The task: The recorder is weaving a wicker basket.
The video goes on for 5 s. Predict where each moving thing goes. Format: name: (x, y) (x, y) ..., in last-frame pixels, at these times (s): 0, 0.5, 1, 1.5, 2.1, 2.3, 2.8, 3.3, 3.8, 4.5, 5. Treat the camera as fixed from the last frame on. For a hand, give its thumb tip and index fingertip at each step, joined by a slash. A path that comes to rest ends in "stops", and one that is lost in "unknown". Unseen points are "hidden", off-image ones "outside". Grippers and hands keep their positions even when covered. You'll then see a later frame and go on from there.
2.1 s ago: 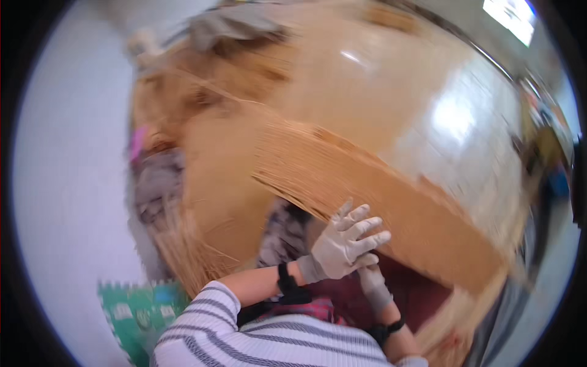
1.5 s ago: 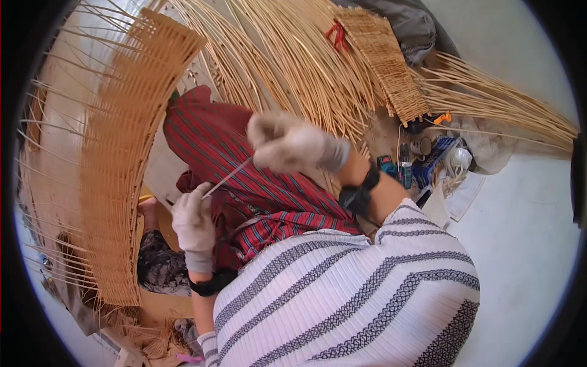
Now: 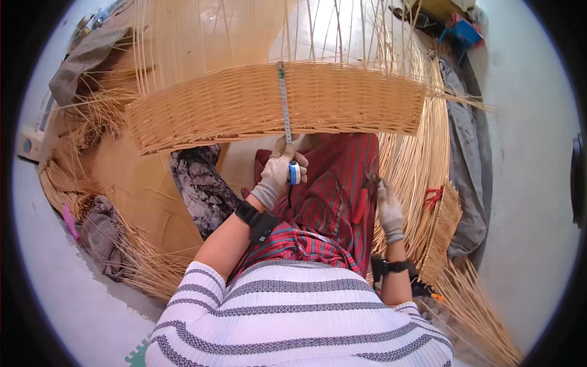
woven wicker basket: (280, 103) (280, 103) (280, 103) (280, 103) (280, 103) (280, 103) (280, 103) (297, 103) (294, 97) (291, 100) (296, 95)
blue and white tape measure: (293, 172) (265, 171) (263, 173) (253, 170) (253, 174) (258, 175) (258, 174) hidden hidden hidden hidden
red-handled pruning shears: (374, 182) (391, 175) (389, 150) (399, 150) (407, 152) (410, 152) (406, 141) (319, 122) (250, 79) (270, 41) (345, 25)
left hand: (291, 142)/(296, 138) (256, 139)/(268, 146) (253, 142)/(262, 139) (241, 138)/(253, 144) (240, 137)/(252, 144) (248, 142)/(254, 139) (256, 134)/(260, 136) (262, 67)/(253, 66) (213, 82)/(205, 80) (232, 69)/(223, 72) (245, 72)/(243, 54)
right hand: (379, 189)/(381, 179) (378, 180)/(397, 163) (374, 161)/(378, 147) (383, 161)/(388, 147) (391, 158)/(395, 145) (395, 157)/(397, 146) (393, 153)/(403, 142) (321, 141)/(335, 112) (266, 97)/(275, 63) (293, 23)/(274, 18) (367, 14)/outside

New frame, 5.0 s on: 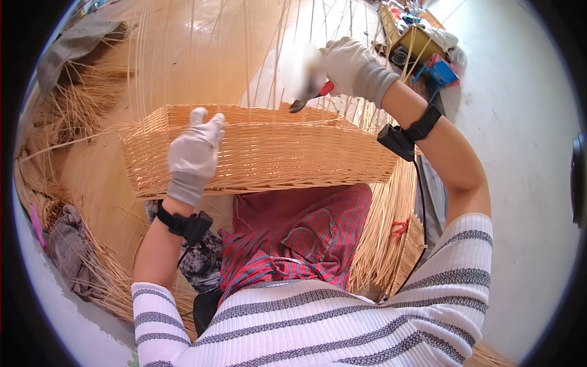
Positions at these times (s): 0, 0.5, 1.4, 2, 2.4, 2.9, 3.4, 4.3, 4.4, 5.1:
woven wicker basket: (260, 150) (270, 152) (276, 149) (288, 150) (291, 152) (297, 149) (318, 149) (313, 149) (313, 149) (300, 153)
red-handled pruning shears: (310, 96) (313, 111) (350, 117) (367, 121) (389, 128) (385, 126) (401, 136) (385, 164) (385, 163) (388, 127)
left hand: (219, 135)/(219, 117) (280, 126)/(274, 123) (320, 124)/(314, 124) (334, 127)/(329, 127) (330, 123)/(333, 121) (336, 125)/(338, 121) (367, 161)/(374, 157) (362, 133)/(359, 132) (361, 132)/(357, 132) (359, 146)/(363, 125)
right hand: (332, 88)/(317, 71) (335, 97)/(327, 92) (371, 104)/(361, 99) (389, 111)/(380, 104) (405, 131)/(404, 116) (408, 122)/(399, 111) (423, 130)/(416, 123) (382, 166)/(379, 174) (382, 166)/(378, 175) (377, 140)/(380, 134)

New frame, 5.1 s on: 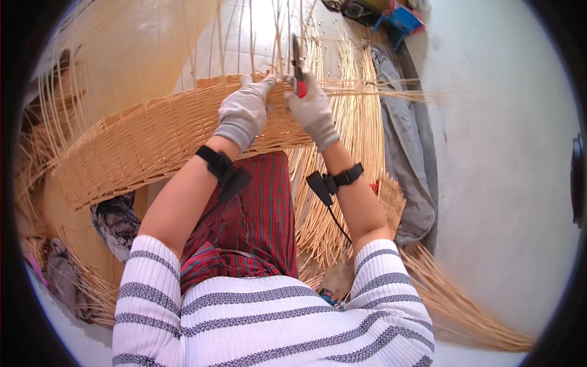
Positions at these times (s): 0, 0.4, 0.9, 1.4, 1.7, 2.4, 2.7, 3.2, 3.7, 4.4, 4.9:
woven wicker basket: (188, 133) (181, 123) stops
blue and white tape measure: hidden (251, 266) (254, 284) (256, 264) (270, 154) (282, 175) (282, 179) (264, 181) (264, 178) (207, 196) (183, 202)
red-handled pruning shears: (298, 73) (274, 210) (280, 251) (352, 196) (302, 218) (284, 226) (285, 220) (283, 221) (283, 221) (289, 220) (294, 212)
left hand: (265, 105)/(267, 79) (286, 240)/(270, 182) (283, 264)/(283, 231) (285, 239)/(285, 223) (263, 113)/(277, 124) (276, 147)/(282, 142) (276, 149)/(284, 150) (252, 145)/(265, 152) (255, 148)/(263, 148) (200, 163)/(214, 167) (168, 174)/(179, 176)
right hand: (286, 92)/(291, 84) (266, 227)/(259, 222) (262, 279)/(257, 261) (333, 207)/(326, 201) (301, 209)/(290, 210) (280, 222)/(269, 224) (281, 222)/(269, 222) (278, 221)/(268, 223) (279, 221)/(268, 222) (277, 222)/(278, 219) (276, 216)/(284, 215)

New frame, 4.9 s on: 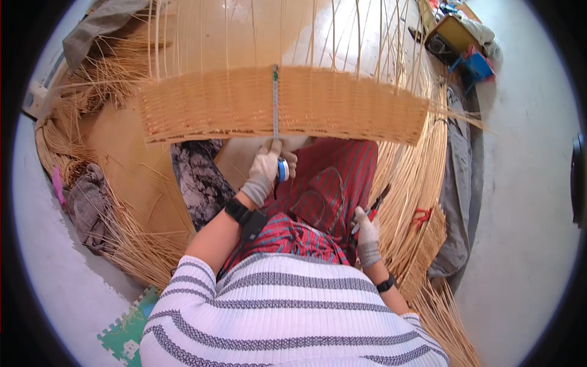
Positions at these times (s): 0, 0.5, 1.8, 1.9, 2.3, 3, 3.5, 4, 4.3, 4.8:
woven wicker basket: (284, 103) (284, 103) (284, 103) (284, 103) (284, 103) (284, 103) (271, 104) (272, 100) (270, 103) (263, 99)
blue and white tape measure: (283, 170) (284, 168) (271, 165) (273, 167) (250, 166) (254, 172) (156, 125) (160, 127) (162, 128) (164, 129)
red-handled pruning shears: (373, 209) (374, 212) (372, 211) (372, 208) (372, 185) hidden hidden hidden hidden hidden
left hand: (278, 139)/(285, 145) (283, 140)/(288, 139) (268, 139)/(273, 139) (268, 141)/(276, 144) (242, 137)/(252, 143) (248, 143)/(257, 148) (160, 97)/(150, 87) (166, 101)/(160, 93) (166, 100)/(160, 95) (168, 100)/(162, 91)
right hand: (358, 208)/(363, 210) (359, 210)/(364, 212) (355, 209)/(365, 206) (353, 209)/(368, 203) (349, 197)/(383, 178) (334, 162)/(349, 136) (187, 151)/(177, 130) (143, 142)/(130, 110) (149, 101)/(146, 83) (160, 90)/(160, 84)

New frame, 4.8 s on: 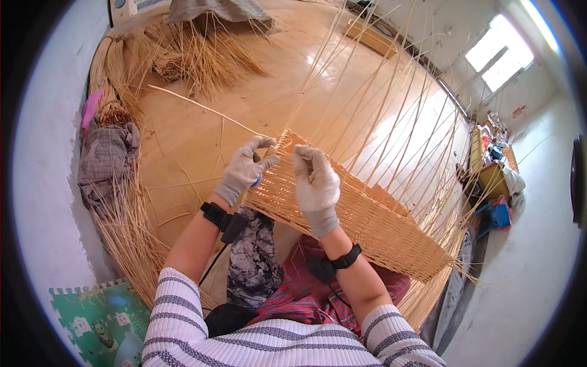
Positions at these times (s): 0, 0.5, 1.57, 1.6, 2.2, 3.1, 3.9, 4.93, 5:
blue and white tape measure: (256, 182) (251, 181) (257, 181) (258, 181) (255, 185) (255, 183) (201, 229) hidden hidden
left hand: (278, 160)/(273, 143) (278, 161)/(278, 146) (278, 160)/(269, 144) (278, 161)/(270, 145) (262, 149)/(271, 152) (271, 148)/(277, 148) (202, 205)/(206, 202) (207, 273)/(207, 274) (208, 276)/(207, 276)
right hand: (296, 160)/(300, 155) (268, 186)/(270, 177) (282, 151)/(287, 144) (283, 153)/(290, 145) (268, 185)/(283, 158) (263, 190)/(289, 149) (293, 229)/(298, 199) (315, 264)/(316, 248) (311, 263)/(312, 248)

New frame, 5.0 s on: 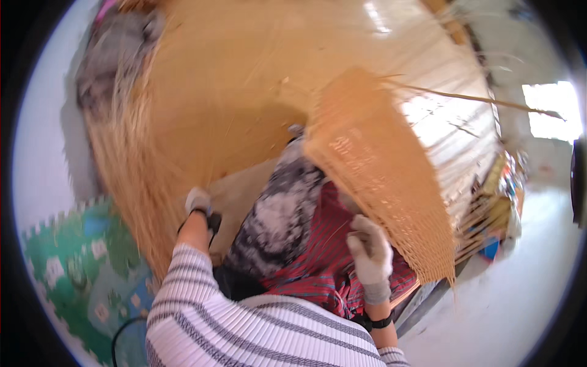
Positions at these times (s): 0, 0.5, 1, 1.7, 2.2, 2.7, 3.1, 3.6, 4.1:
woven wicker basket: (385, 170) (385, 170) (385, 170) (385, 170) (385, 170) (385, 185) (375, 185) (378, 187) (380, 180)
single wicker strand: hidden hidden (210, 149) (215, 113) (426, 200) (445, 134) (437, 195) (443, 207) hidden
left hand: (204, 200)/(203, 200) (212, 193)/(207, 191) (210, 188)/(204, 190) (244, 176)/(253, 167) (389, 201)/(403, 191) (380, 166)/(423, 144) (418, 180)/(433, 169) (432, 189)/(432, 186) (431, 186)/(432, 184)
right hand: (350, 239)/(357, 221) (350, 245)/(356, 228) (354, 239)/(358, 224) (337, 233)/(344, 207) (446, 195)/(443, 184) (462, 137)/(472, 131) (439, 214)/(441, 214) (440, 218)/(448, 212) (420, 246)/(423, 240)

